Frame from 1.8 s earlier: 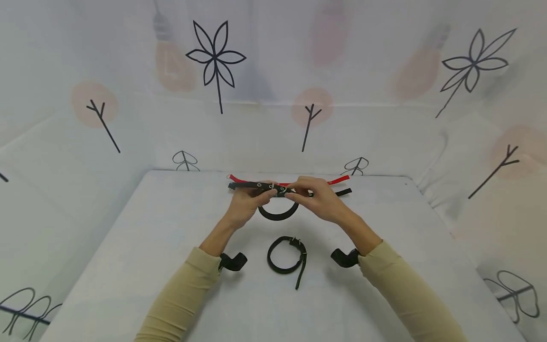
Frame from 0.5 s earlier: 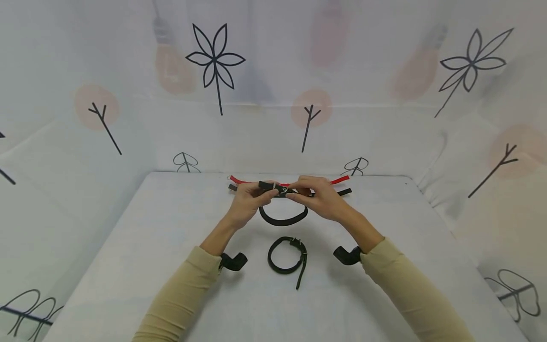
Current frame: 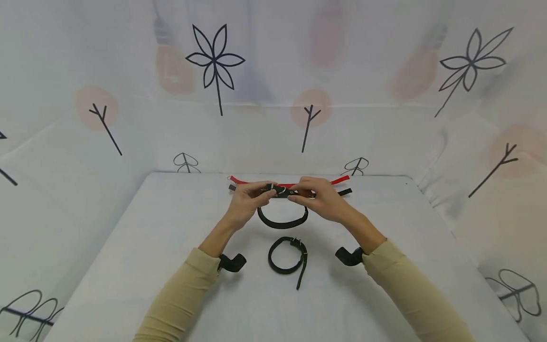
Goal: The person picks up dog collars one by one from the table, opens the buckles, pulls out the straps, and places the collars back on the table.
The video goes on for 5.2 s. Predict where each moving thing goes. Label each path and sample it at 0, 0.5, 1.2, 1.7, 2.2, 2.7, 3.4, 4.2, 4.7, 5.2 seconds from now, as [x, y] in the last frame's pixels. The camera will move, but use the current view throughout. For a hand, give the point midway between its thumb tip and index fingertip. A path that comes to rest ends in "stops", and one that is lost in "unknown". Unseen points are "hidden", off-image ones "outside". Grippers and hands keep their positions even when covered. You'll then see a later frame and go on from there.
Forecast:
black dog collar: [283, 225] [282, 225] [281, 222] [282, 218] [287, 209] [290, 205] [291, 204] [294, 208] stops
left hand: [283, 190] [279, 188] [273, 187] [260, 188] [243, 188] [234, 191] [237, 202] [239, 202] [233, 198] [240, 203]
right hand: [297, 200] [300, 200] [311, 199] [327, 195] [341, 194] [348, 193] [351, 200] [353, 200] [364, 201] [363, 203]

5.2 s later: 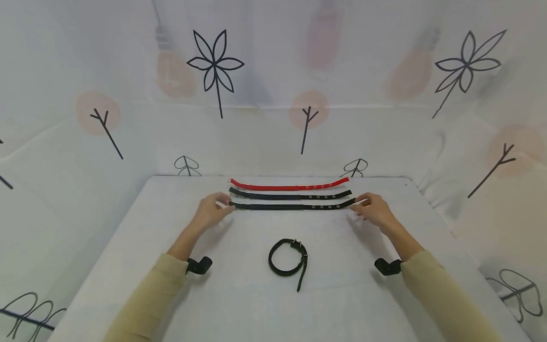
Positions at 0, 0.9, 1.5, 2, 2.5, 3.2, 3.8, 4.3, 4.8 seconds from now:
dark green dog collar: [287, 257] [287, 257] [287, 258] [290, 246] [293, 234] [293, 225] [292, 223] [292, 225] [294, 220]
left hand: [240, 204] [276, 233] [286, 245] [287, 235] [289, 229] [292, 229] [300, 238] [301, 240] [284, 217]
right hand: [362, 204] [321, 240] [311, 252] [312, 239] [311, 222] [312, 216] [311, 212] [307, 215] [312, 212]

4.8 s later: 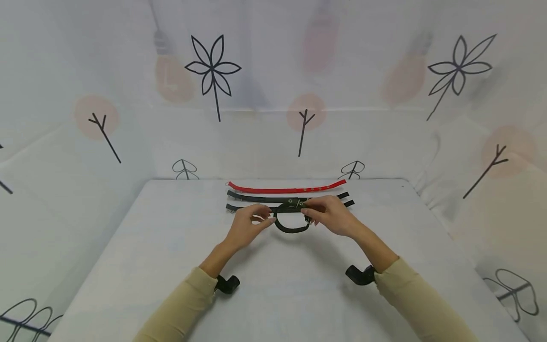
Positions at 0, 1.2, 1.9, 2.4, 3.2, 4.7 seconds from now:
dark green dog collar: [291, 220] [283, 226] [279, 226] [278, 226] [276, 226] [273, 226]
left hand: [282, 217] [296, 215] [294, 213] [292, 213] [292, 212] [283, 208]
right hand: [309, 212] [301, 216] [299, 216] [298, 214] [298, 212] [302, 201]

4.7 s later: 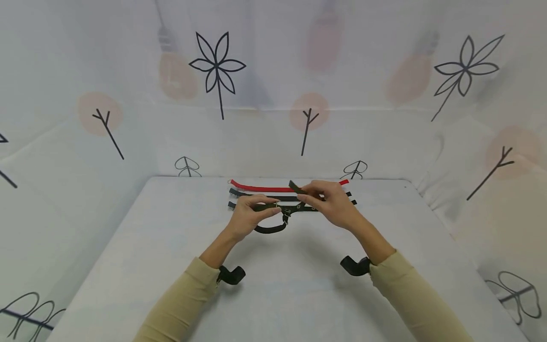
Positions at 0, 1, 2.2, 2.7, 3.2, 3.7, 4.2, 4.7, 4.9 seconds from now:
dark green dog collar: [276, 225] [283, 222] [281, 228] [281, 229] [280, 229] [284, 229] [282, 235] [273, 229] [274, 227]
left hand: [286, 207] [291, 204] [293, 215] [296, 216] [291, 213] [295, 211] [300, 223] [286, 209] [285, 203]
right hand: [306, 200] [308, 191] [298, 203] [298, 202] [303, 199] [295, 205] [289, 201] [292, 204] [291, 213]

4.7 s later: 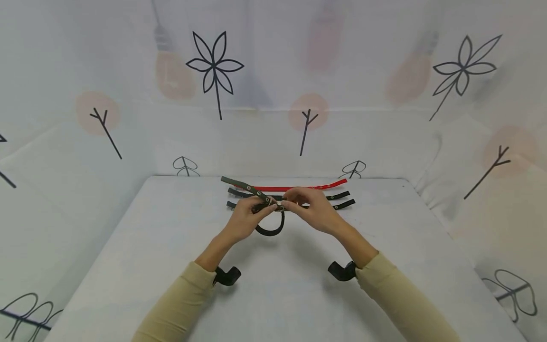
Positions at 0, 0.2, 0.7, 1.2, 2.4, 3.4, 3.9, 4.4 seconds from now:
dark green dog collar: [271, 230] [272, 228] [276, 226] [276, 228] [279, 235] [280, 237] [281, 235] [283, 225]
left hand: [283, 210] [283, 204] [282, 204] [280, 202] [277, 204] [274, 200] [268, 200] [260, 199]
right hand: [289, 205] [289, 213] [290, 211] [298, 211] [297, 209] [299, 210] [311, 207] [328, 197]

